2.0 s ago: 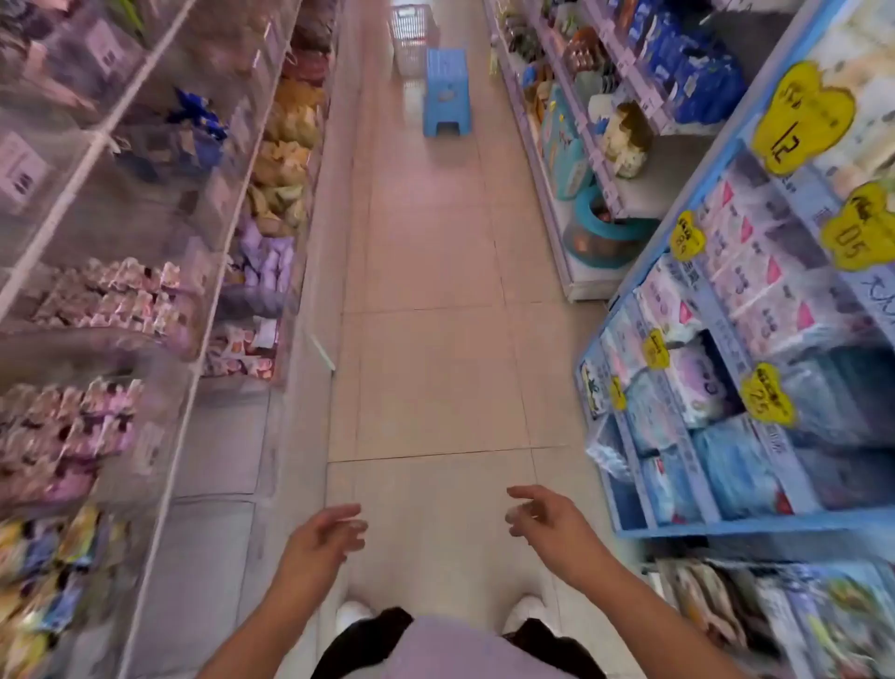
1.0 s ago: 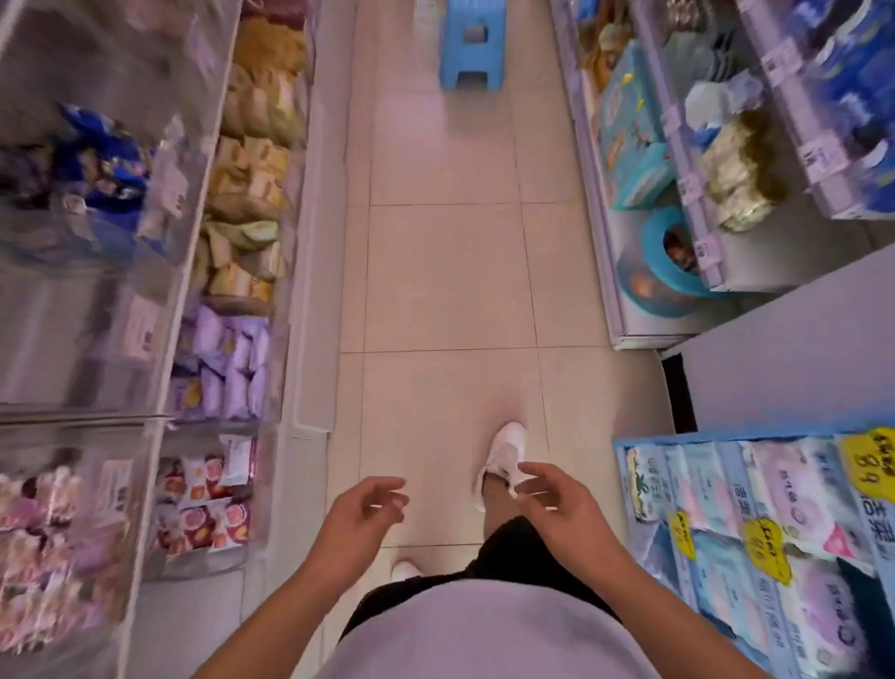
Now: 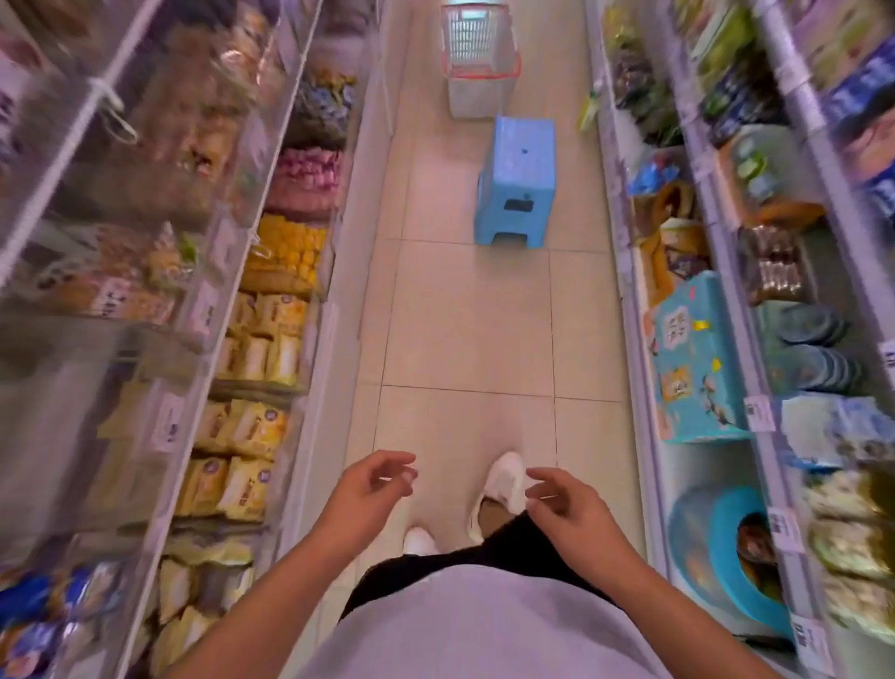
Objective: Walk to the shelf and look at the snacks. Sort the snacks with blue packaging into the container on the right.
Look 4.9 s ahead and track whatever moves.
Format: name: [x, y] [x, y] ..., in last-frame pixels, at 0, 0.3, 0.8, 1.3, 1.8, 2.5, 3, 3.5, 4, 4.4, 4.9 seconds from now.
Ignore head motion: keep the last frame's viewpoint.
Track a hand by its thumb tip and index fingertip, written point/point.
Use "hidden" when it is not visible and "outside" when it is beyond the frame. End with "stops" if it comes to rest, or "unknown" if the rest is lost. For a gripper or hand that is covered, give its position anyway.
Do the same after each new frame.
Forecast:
blue-rimmed snack cup: hidden hidden hidden hidden hidden hidden hidden hidden hidden [332, 98] [326, 52]
blue-rimmed snack cup: hidden hidden hidden hidden hidden hidden hidden hidden hidden [302, 134] [306, 99]
left hand: [409, 477]/[416, 465] [437, 316]/[441, 306] [417, 158]/[420, 150] [407, 55]/[409, 51] [381, 17]/[382, 6] [351, 20]/[344, 25] [351, 75]/[332, 84] [342, 117]/[326, 112] [340, 115]/[318, 102] [326, 106]/[320, 97] [325, 69]/[318, 58]
right hand: [530, 506]/[523, 476] [527, 339]/[519, 323] [487, 157]/[483, 150] [472, 64]/[466, 59] [433, 1]/outside outside [358, 36]/[344, 52] [347, 106]/[324, 102] [344, 110]/[325, 105] [335, 99]/[332, 90] [333, 49]/[331, 45]

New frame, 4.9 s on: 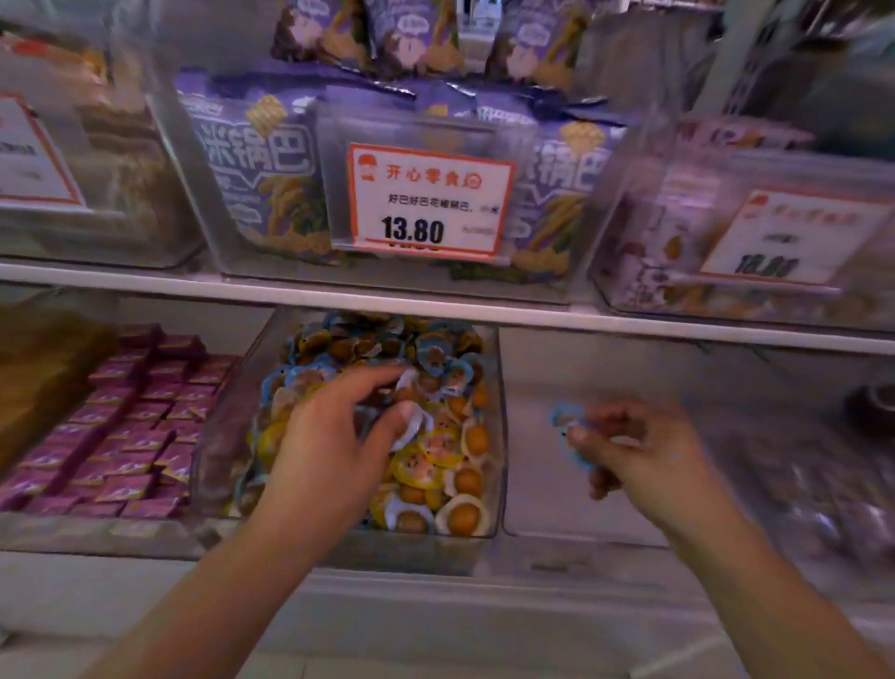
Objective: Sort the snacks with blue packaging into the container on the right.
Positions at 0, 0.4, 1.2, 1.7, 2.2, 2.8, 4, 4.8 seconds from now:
blue-rimmed snack cup: [569, 424] [597, 509] stops
blue-rimmed snack cup: [407, 402] [541, 440] stops
blue-rimmed snack cup: hidden hidden hidden hidden [351, 403] [520, 443] hidden hidden
blue-rimmed snack cup: hidden hidden hidden [386, 430] [390, 391] [536, 385] hidden hidden
left hand: [409, 406]/[415, 375] [580, 462]/[579, 410] [351, 449]/[353, 384] [338, 431]/[349, 420] [351, 405]/[363, 394] [505, 439]/[507, 349] [337, 444]/[338, 408] [325, 441]/[339, 415]
right hand: [574, 435]/[583, 428] [647, 423]/[623, 434] [362, 455]/[369, 396] [391, 430]/[382, 396] [403, 392]/[402, 390] [506, 378]/[472, 391] [399, 450]/[359, 375] [394, 416]/[378, 378]

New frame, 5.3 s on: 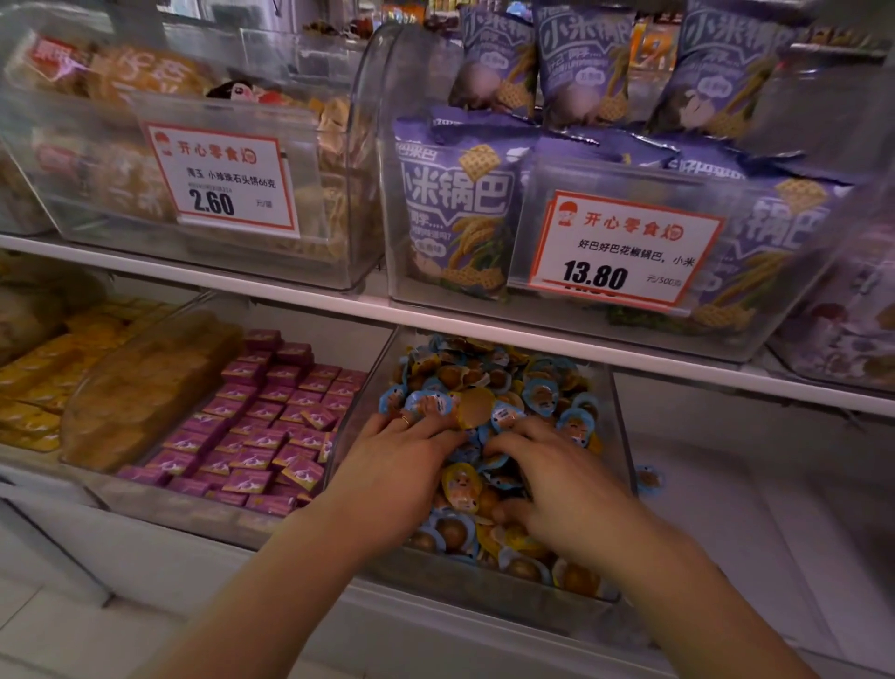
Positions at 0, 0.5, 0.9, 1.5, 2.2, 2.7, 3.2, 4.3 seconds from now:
blue-rimmed snack cup: hidden [509, 432] [488, 446] [547, 424] [708, 488] hidden hidden hidden
left hand: [448, 460]/[475, 420] [448, 411]/[455, 401] [444, 409]/[451, 397] [468, 402]/[475, 383] [473, 431]/[469, 422] [506, 490]/[514, 458] [483, 407]/[498, 387] [611, 490]/[616, 437]
right hand: [489, 503]/[479, 434] [511, 423]/[508, 395] [485, 456]/[482, 416] [502, 413]/[514, 401] [666, 482]/[660, 457] [549, 449]/[556, 378] [547, 443]/[529, 432] [603, 412]/[538, 432]

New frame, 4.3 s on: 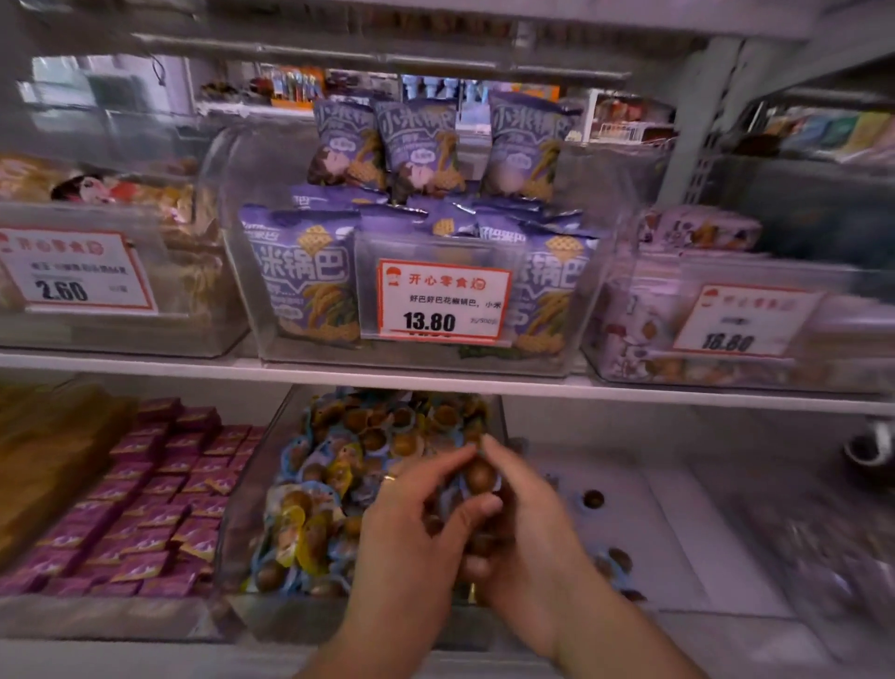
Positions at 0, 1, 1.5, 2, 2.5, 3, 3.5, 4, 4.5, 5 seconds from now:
bunch of blue snack cups: hidden hidden hidden [447, 454] [440, 465] [433, 444] [543, 457] [568, 501] hidden hidden
blue-rimmed snack cup: hidden hidden hidden [385, 482] [351, 458] [377, 447] [537, 512] hidden hidden hidden
left hand: [488, 502]/[481, 454] [394, 526]/[393, 521] [396, 499]/[405, 447] [390, 499]/[394, 472] [361, 444]/[357, 429] [374, 435]/[374, 417] [554, 527]/[540, 452] [417, 473]/[434, 460] [224, 509]/[241, 486] [188, 478]/[204, 457]
right hand: [470, 434]/[417, 461] [479, 457]/[452, 441] [419, 499]/[422, 441] [432, 456]/[410, 438] [418, 477]/[398, 434] [428, 436]/[428, 429] [519, 458]/[508, 452] [634, 451]/[606, 446] [374, 483]/[360, 443] [279, 473]/[317, 397]

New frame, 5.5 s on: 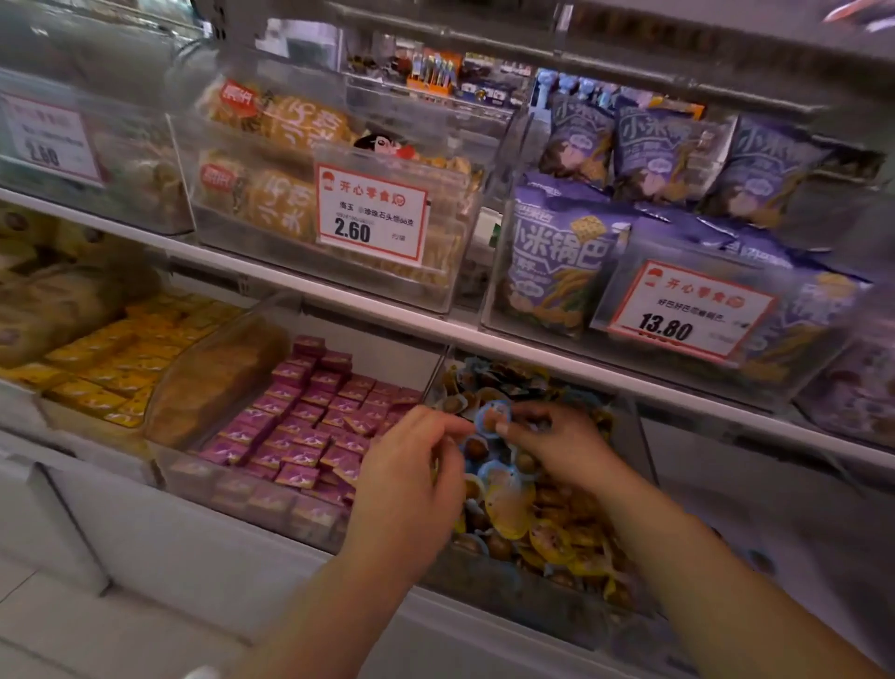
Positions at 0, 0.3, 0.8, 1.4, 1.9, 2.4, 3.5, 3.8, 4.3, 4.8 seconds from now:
bunch of blue snack cups: [494, 420] [578, 452] [712, 491] hidden hidden hidden hidden hidden hidden hidden
blue-rimmed snack cup: hidden hidden hidden [477, 442] [450, 442] [469, 436] hidden hidden hidden hidden
blue-rimmed snack cup: hidden hidden hidden hidden [507, 452] [552, 413] hidden hidden hidden hidden
left hand: [450, 436]/[472, 427] [543, 490]/[532, 438] [597, 565]/[568, 524] [466, 422]/[457, 435] [452, 436]/[465, 415] [477, 424]/[491, 409] [596, 481]/[611, 459] [493, 435]/[516, 424] [398, 424]/[421, 401] [397, 424]/[415, 403]
right hand: [495, 422]/[495, 416] [566, 416]/[542, 415] [712, 465]/[705, 466] [649, 457]/[628, 445] [490, 459]/[491, 430] [542, 408]/[545, 388] [736, 481]/[727, 463] [734, 472]/[713, 451] [451, 462]/[447, 417] [455, 419]/[440, 406]

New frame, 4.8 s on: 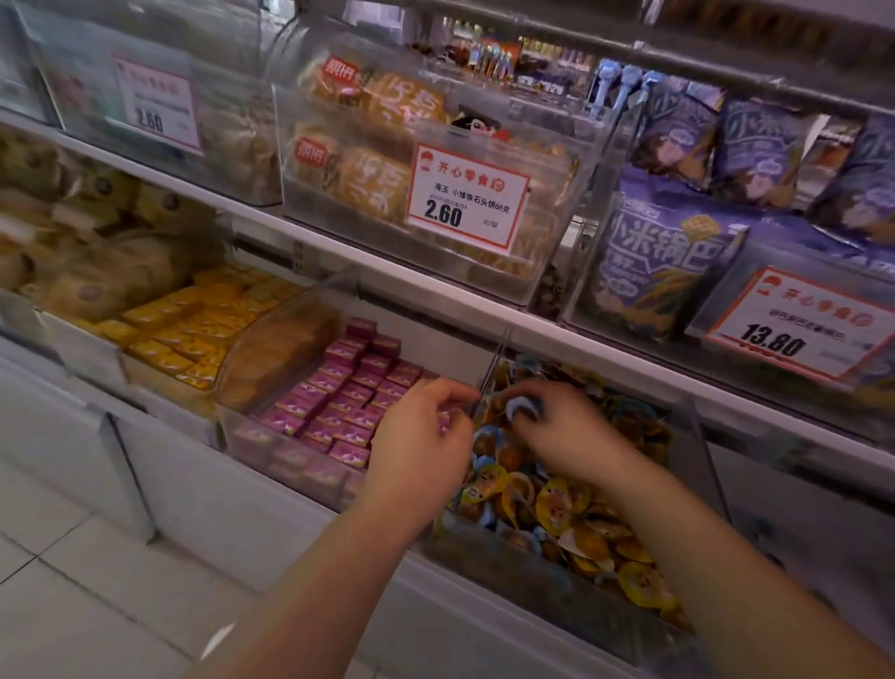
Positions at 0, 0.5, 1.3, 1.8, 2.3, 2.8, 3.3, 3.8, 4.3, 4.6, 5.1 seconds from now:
blue-rimmed snack cup: hidden hidden hidden hidden hidden hidden hidden hidden [619, 452] [615, 451] [590, 452]
left hand: [459, 413]/[478, 394] [461, 411]/[485, 395] [640, 521]/[636, 489] [627, 513]/[619, 484] [522, 423]/[534, 399] [524, 433]/[544, 413] [582, 465]/[573, 425] [558, 455]/[571, 443] [552, 447]/[563, 423] [542, 450]/[558, 427] [553, 425]/[548, 407]
right hand: [511, 415]/[496, 400] [484, 432]/[492, 433] [784, 512]/[773, 495] [661, 461]/[649, 425] [509, 381]/[511, 346] [553, 434]/[540, 428] [635, 473]/[614, 425] [590, 469]/[586, 421] [633, 437]/[617, 417] [627, 418]/[614, 411] [567, 470]/[571, 441]

